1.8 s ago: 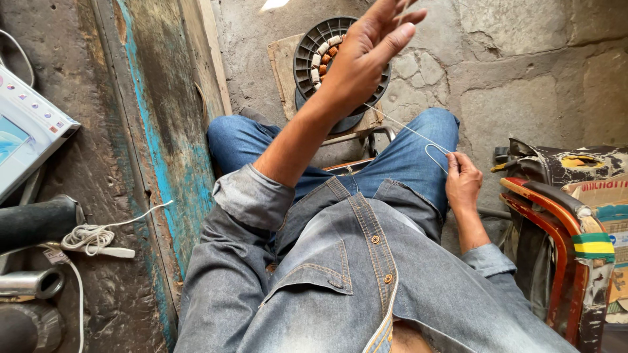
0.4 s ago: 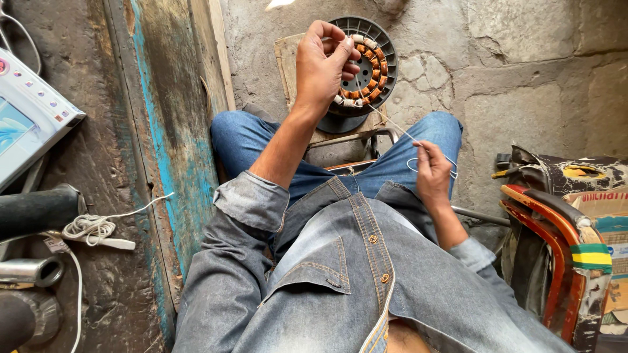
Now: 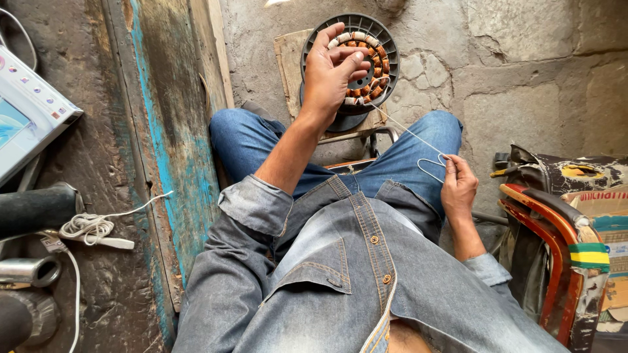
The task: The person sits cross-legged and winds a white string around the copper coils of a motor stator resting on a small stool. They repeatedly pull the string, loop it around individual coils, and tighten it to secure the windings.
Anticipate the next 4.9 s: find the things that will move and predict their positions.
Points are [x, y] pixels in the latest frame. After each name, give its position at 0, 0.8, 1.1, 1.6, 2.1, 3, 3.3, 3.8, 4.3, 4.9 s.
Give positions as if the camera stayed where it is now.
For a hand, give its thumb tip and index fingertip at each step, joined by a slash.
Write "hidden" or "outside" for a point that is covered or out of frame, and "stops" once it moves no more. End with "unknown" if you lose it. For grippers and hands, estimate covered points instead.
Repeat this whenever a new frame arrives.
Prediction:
white lacing string: [410, 132] [414, 137] [438, 163] [376, 127] [382, 138] [376, 139] [378, 139] [378, 143] [382, 148] [389, 146]
left hand: [358, 51]/[345, 27] [379, 92]/[377, 77] [378, 90]/[375, 85] [356, 87]/[353, 83] [377, 90]/[368, 82] [376, 92]/[374, 76] [374, 90]/[371, 86] [357, 90]/[356, 89] [379, 107]/[377, 92] [367, 102]/[376, 86]
right hand: [449, 159]/[446, 154] [424, 151]/[435, 139] [386, 133]/[395, 115] [375, 133]/[371, 128] [382, 145]/[378, 142] [375, 148]/[371, 144] [377, 147]/[372, 144] [382, 155]/[379, 150] [384, 160]/[382, 155] [392, 161]/[389, 156]

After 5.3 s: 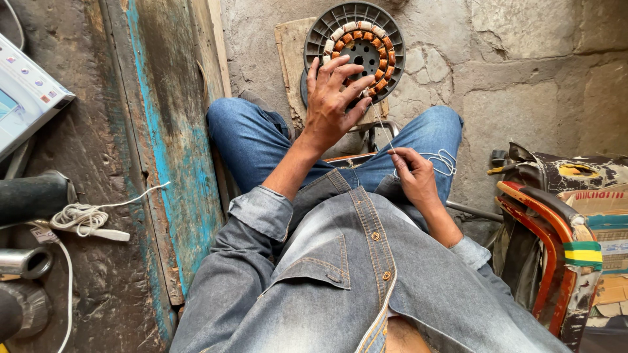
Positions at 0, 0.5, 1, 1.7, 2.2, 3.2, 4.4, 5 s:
white lacing string: [390, 143] [392, 144] [385, 151] [384, 132] [380, 131] [380, 150] [423, 130] [366, 152]
left hand: [369, 100]/[372, 81] [369, 99]/[370, 79] [367, 100]/[371, 87] [361, 103]/[365, 88] [359, 102]/[358, 91] [363, 100]/[361, 91] [324, 119]/[324, 109] [354, 149]/[351, 153]
right hand: [393, 157]/[390, 151] [396, 158]/[393, 153] [392, 168]/[393, 164] [382, 169]/[389, 171] [372, 172]/[379, 175] [390, 158]/[393, 158] [511, 139]/[502, 143] [377, 149]/[378, 134]

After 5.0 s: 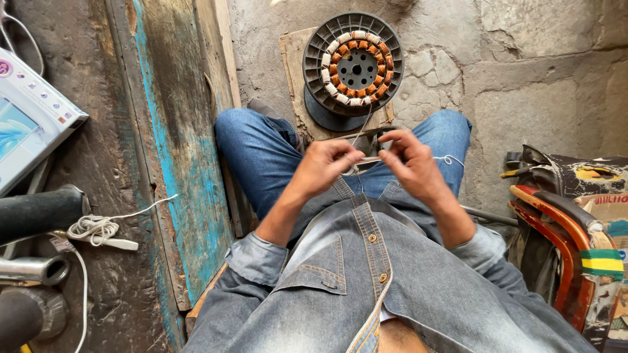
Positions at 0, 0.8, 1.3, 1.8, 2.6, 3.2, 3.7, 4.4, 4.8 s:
white lacing string: [371, 159] [372, 158] [372, 134] [375, 132] [326, 130] [404, 163] [385, 148] [370, 112] [413, 108]
left hand: [358, 156]/[356, 160] [374, 167]/[373, 157] [300, 131]/[294, 126] [376, 189]/[356, 195] [389, 161]/[377, 163] [390, 167]/[387, 163] [367, 132]/[370, 133] [356, 121]/[354, 124] [343, 108]/[340, 116]
right hand: [381, 155]/[382, 141] [378, 159]/[382, 159] [456, 142]/[458, 139] [450, 140]/[445, 122] [395, 163]/[397, 157] [445, 115]/[444, 114] [385, 114]/[389, 110] [388, 98]/[387, 94] [388, 90]/[384, 88]

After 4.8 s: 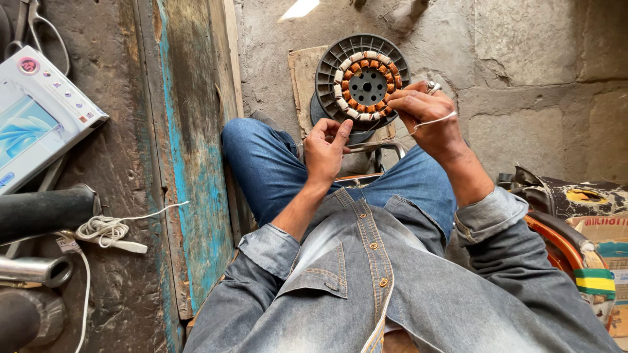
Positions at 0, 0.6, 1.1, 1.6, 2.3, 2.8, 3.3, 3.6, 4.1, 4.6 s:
white lacing string: [417, 126] [392, 102] [365, 108] [357, 112] [355, 108] [359, 112] [363, 123] [364, 124] stops
left hand: [349, 122]/[345, 130] [347, 114]/[334, 124] [348, 115]/[335, 125] [347, 110]/[336, 94] [345, 109]/[344, 104] [351, 111]/[347, 111] [349, 113]/[349, 110] [351, 118]/[350, 116] [352, 127]/[351, 125] [348, 121]/[348, 111]
right hand: [394, 107]/[391, 105] [377, 101]/[374, 96] [380, 106]/[377, 92] [379, 125]/[389, 120] [374, 134]/[378, 136] [376, 130]/[374, 128] [378, 133]/[383, 135] [382, 133]/[386, 134] [380, 132]/[385, 127] [384, 131]/[388, 134]

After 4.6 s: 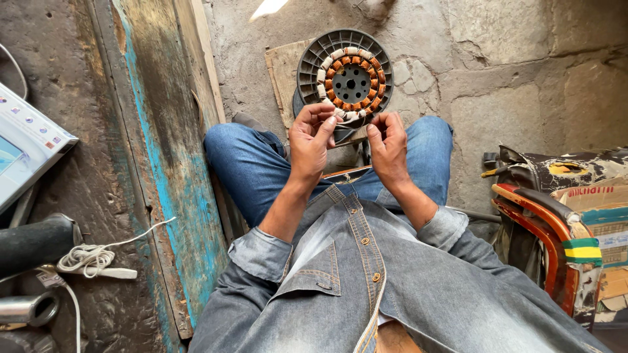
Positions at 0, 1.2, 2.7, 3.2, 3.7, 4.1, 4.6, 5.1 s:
white lacing string: [353, 122] [331, 116] [332, 83] [345, 100] [401, 145] [387, 128] [379, 125] [366, 127]
left hand: [333, 117]/[332, 107] [320, 103]/[320, 88] unknown
right hand: [370, 124]/[374, 126] [370, 131]/[371, 129] [367, 134]/[368, 129] [409, 159]/[408, 156] [438, 173]/[446, 161] [411, 159]/[420, 145] [398, 150]/[407, 137] [367, 152]/[364, 150]

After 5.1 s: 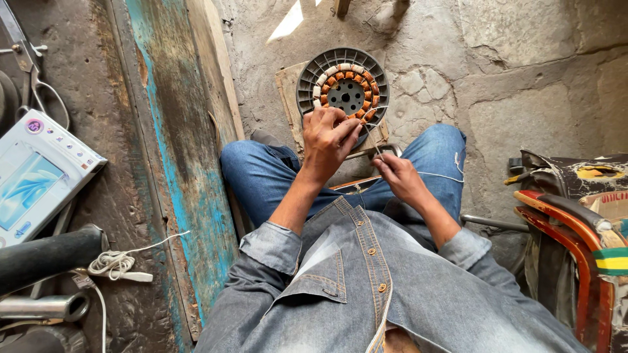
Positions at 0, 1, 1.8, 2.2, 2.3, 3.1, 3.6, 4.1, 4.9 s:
white lacing string: [373, 137] [383, 139] [372, 125] [372, 125] [372, 126] [371, 126] [375, 140] [398, 147] [409, 155]
left hand: [360, 128]/[357, 120] [366, 106]/[361, 102] [333, 45]/[324, 23] [325, 30]/outside [330, 33]/[323, 4] [362, 99]/[362, 90] [349, 95]/[357, 79] [352, 103]/[350, 100] [358, 116]/[359, 108]
right hand: [377, 162]/[374, 160] [394, 172]/[392, 172] [414, 179]/[416, 179] [433, 175]/[432, 176] [434, 176]/[434, 177] [404, 158]/[420, 129] [393, 171]/[388, 179] [440, 179]/[437, 184] [454, 187]/[453, 191]

